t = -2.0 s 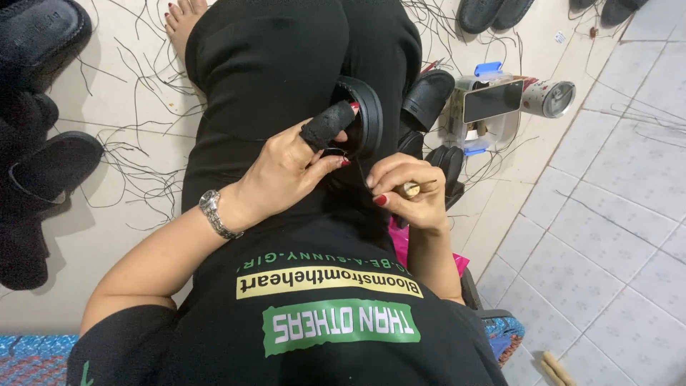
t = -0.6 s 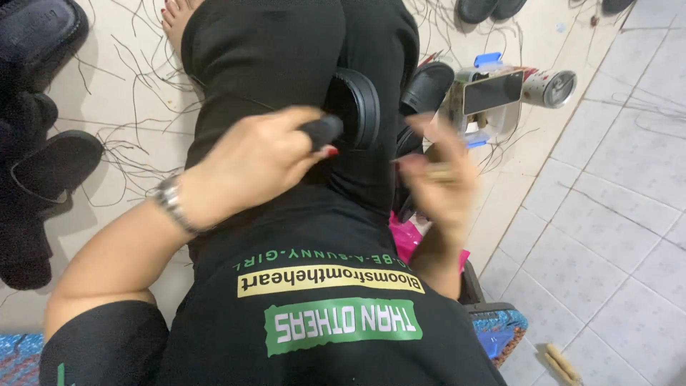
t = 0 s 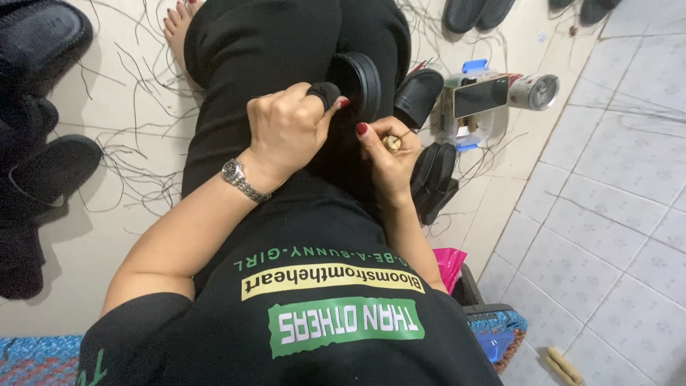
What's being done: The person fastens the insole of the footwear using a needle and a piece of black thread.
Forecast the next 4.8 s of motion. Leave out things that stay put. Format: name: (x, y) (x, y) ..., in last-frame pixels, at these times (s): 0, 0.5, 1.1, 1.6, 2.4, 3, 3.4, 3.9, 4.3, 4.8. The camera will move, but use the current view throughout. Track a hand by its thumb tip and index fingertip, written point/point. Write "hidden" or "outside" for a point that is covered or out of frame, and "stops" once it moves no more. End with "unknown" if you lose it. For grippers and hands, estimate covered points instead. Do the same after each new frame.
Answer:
black slide sandal: (356, 90) (356, 90) (353, 127) (337, 127) (377, 161) (361, 156) (381, 126) (348, 102) (362, 102) (365, 97)
wooden-handled stitching needle: (393, 143) (400, 165) (447, 121) (449, 115) (465, 96) (438, 88) (451, 106) (401, 146) (402, 157) (396, 154)
black thread: (352, 116) (252, 97) (382, 185) (407, 200) (432, 218) (396, 131) (281, 137) (308, 137) (345, 134) (348, 128)
left hand: (340, 100)/(310, 124) (124, 44)/(50, 34) (335, 224)/(334, 224) (390, 249)/(379, 256) (383, 266)/(357, 277) (357, 125)/(374, 100) (170, 131)/(173, 102) (204, 105)/(143, 116) (350, 146)/(322, 118) (354, 138)/(339, 99)
right hand: (356, 127)/(359, 137) (396, 180)/(377, 159) (411, 128)/(411, 97) (418, 129)/(413, 96) (443, 115)/(424, 91) (419, 112)/(395, 88) (421, 112)/(411, 86) (396, 154)/(384, 121) (401, 157)/(374, 136) (392, 169)/(377, 131)

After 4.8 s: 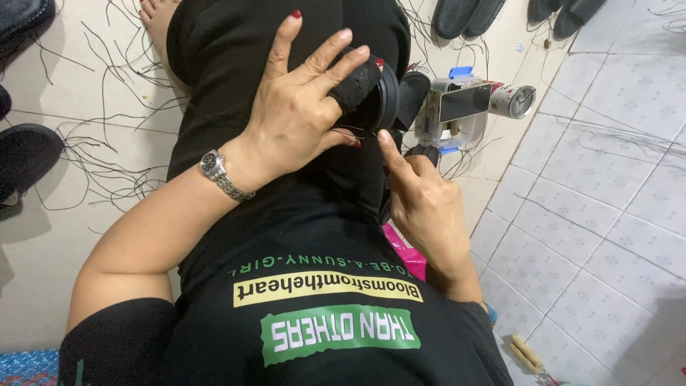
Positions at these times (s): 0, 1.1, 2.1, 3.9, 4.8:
wooden-handled stitching needle: (401, 159) (382, 153) (394, 151) (598, 220) (425, 185)
black thread: (352, 130) (346, 135) (357, 140) (315, 128) (270, 103)
left hand: (357, 140)/(345, 100) (375, 147)/(334, 109) (349, 154)/(354, 138) (127, 18)/outside (160, 60)/(147, 54)
right hand: (395, 174)/(384, 136) (383, 166)/(382, 152) (385, 161)/(377, 128) (588, 195)/(632, 198) (412, 204)/(392, 191)

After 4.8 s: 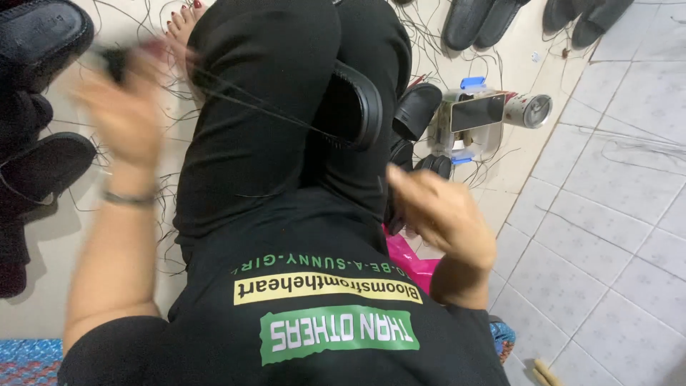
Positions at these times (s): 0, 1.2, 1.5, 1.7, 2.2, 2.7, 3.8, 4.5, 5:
black slide sandal: (352, 107) (366, 118) (360, 119) (359, 114) (356, 108) (363, 105) (361, 114) stops
wooden-handled stitching needle: (416, 188) (385, 160) (375, 162) (368, 162) (367, 157) (419, 194) (647, 227) (403, 175) (402, 174)
black thread: (273, 112) (348, 148) (341, 149) (344, 150) (344, 146) (372, 168) (309, 120) (361, 150) (301, 135)
left hand: (172, 72)/(160, 68) (353, 164)/(323, 131) (361, 164)/(320, 129) (354, 163)/(334, 119) (337, 158)/(337, 141) (361, 148)/(333, 153) (131, 40)/(81, 38) (349, 131)/(310, 147) (99, 68)/(62, 73)
right hand: (403, 206)/(383, 194) (388, 175)/(388, 155) (376, 174)/(377, 159) (372, 177)/(374, 160) (376, 172)/(371, 157) (381, 196)/(385, 187) (640, 195)/(641, 206) (369, 164)/(372, 169) (403, 179)/(380, 156)

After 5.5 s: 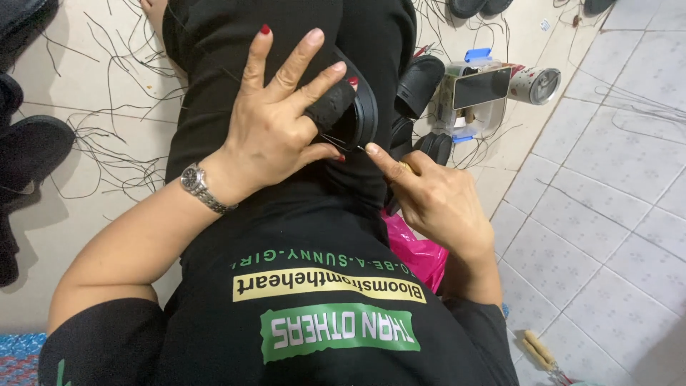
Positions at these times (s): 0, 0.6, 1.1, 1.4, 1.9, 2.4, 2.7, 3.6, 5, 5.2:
wooden-handled stitching needle: (402, 166) (402, 166) (378, 170) (370, 169) (366, 163) (364, 162) (363, 166) (405, 199) (391, 182) (394, 177)
black thread: (336, 140) (335, 140) (338, 157) (336, 163) (334, 164) (332, 151) (335, 155) (357, 164) (347, 160) (349, 153)
left hand: (345, 161)/(308, 126) (350, 160)/(309, 130) (358, 150)/(334, 111) (354, 160)/(332, 123) (315, 175)/(297, 169) (326, 162)/(300, 177) (323, 190)/(333, 174) (341, 154)/(340, 128) (331, 151)/(296, 155) (330, 136)/(299, 157)
right hand: (397, 177)/(373, 146) (401, 180)/(374, 143) (390, 187)/(364, 156) (378, 183)/(361, 161) (374, 184)/(372, 163) (374, 173)/(370, 158) (374, 176)/(369, 161) (368, 188)/(371, 180) (361, 174)/(367, 158) (357, 160)/(360, 172)

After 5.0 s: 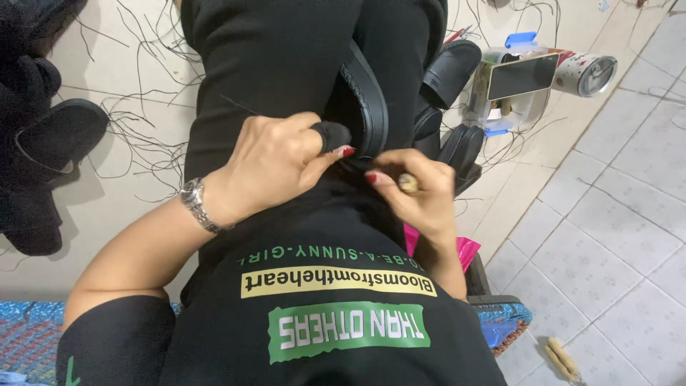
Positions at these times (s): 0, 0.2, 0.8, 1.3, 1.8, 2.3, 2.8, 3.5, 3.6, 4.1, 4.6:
wooden-handled stitching needle: (407, 183) (410, 179) (415, 172) (414, 174) (417, 170) (420, 164) (415, 171) (383, 152) (378, 156) (367, 152) (430, 203)
black thread: (361, 159) (363, 152) (283, 117) (348, 144) (348, 145) (349, 145) (359, 143) (344, 144) (352, 158) (346, 149) (374, 174)
left hand: (344, 150)/(308, 153) (344, 134)/(311, 154) (95, 49)/(48, 53) (358, 164)/(318, 131) (368, 159)/(315, 131) (367, 160)/(311, 134) (367, 151)/(320, 133) (347, 169)/(327, 121) (324, 185)/(307, 156) (337, 163)/(339, 146) (350, 155)/(354, 130)
right hand: (376, 174)/(383, 157) (372, 159)/(374, 172) (419, 177)/(386, 157) (414, 191)/(382, 146) (424, 182)/(385, 147) (419, 172)/(385, 144) (420, 187)/(386, 138) (382, 165)/(366, 143) (386, 176)/(376, 151) (383, 166)/(371, 152) (388, 204)/(388, 197)

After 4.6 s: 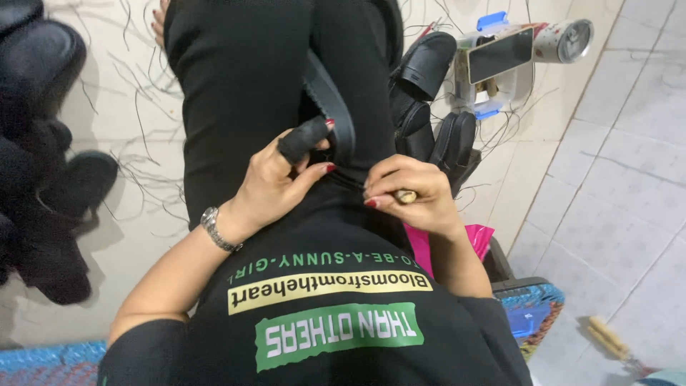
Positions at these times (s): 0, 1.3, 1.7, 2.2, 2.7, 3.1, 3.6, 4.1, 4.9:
black slide sandal: (330, 109) (329, 91) (329, 91) (329, 91) (329, 91) (340, 100) (334, 103) (322, 76) (325, 90)
wooden-handled stitching needle: (405, 196) (620, 115) (388, 155) (353, 218) (388, 148) (392, 159) (367, 146) (347, 130) (418, 188)
black thread: (349, 178) (313, 132) (346, 145) (327, 176) (308, 142) (334, 143) (329, 147) (326, 129) (357, 154)
left hand: (327, 164)/(325, 140) (114, 70)/(53, 55) (320, 126)/(296, 149) (315, 129)/(329, 144) (285, 144)/(221, 74) (346, 158)/(308, 136) (346, 156)/(305, 133) (309, 154)/(289, 140) (324, 152)/(321, 143)
right hand: (365, 204)/(365, 197) (600, 85)/(631, 79) (351, 148)/(358, 157) (340, 213)/(331, 215) (396, 156)/(355, 137) (387, 181)/(359, 134) (383, 152)/(349, 141) (361, 151)/(348, 126) (421, 191)/(392, 161)

